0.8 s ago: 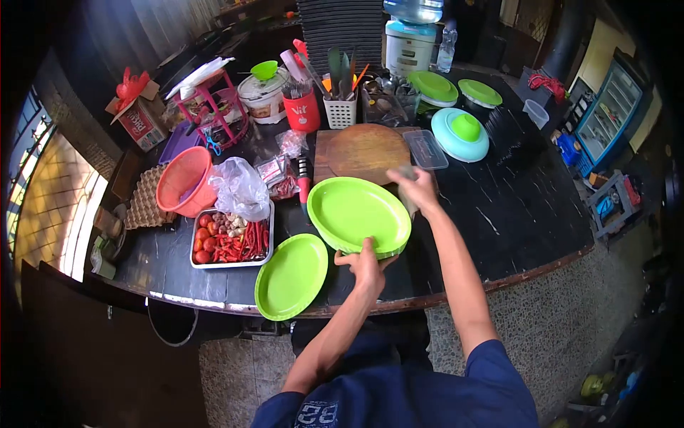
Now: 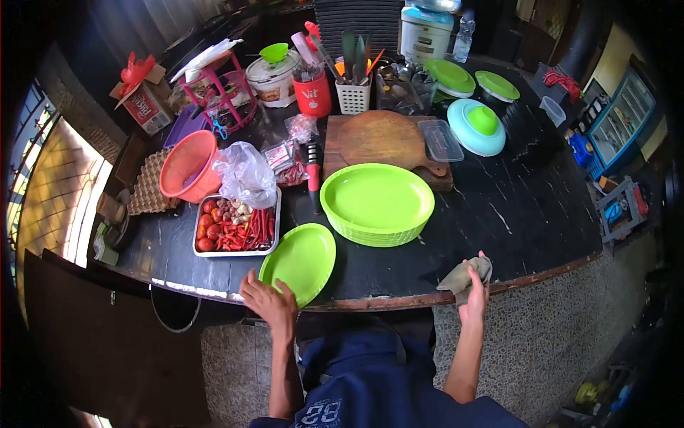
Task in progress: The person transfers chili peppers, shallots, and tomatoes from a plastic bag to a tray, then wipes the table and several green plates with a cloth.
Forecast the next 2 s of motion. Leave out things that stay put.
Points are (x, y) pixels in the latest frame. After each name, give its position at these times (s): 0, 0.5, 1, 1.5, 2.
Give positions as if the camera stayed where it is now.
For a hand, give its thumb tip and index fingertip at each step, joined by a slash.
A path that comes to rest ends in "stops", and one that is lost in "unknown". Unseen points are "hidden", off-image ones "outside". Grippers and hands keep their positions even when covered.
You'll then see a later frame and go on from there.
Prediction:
green oval plate: (298, 264) (300, 277) (403, 283) (408, 280) (397, 309)
grey cloth: (464, 277) (424, 288) (474, 248) (400, 314) (438, 284)
left hand: (283, 280)/(258, 272) (270, 299)/(264, 293) (361, 280)/(366, 267) (359, 265)/(369, 257) (355, 285)/(378, 285)
right hand: (470, 266)/(479, 251) (428, 284)/(447, 257) (462, 272)/(475, 253) (419, 330)/(401, 319) (433, 296)/(444, 284)

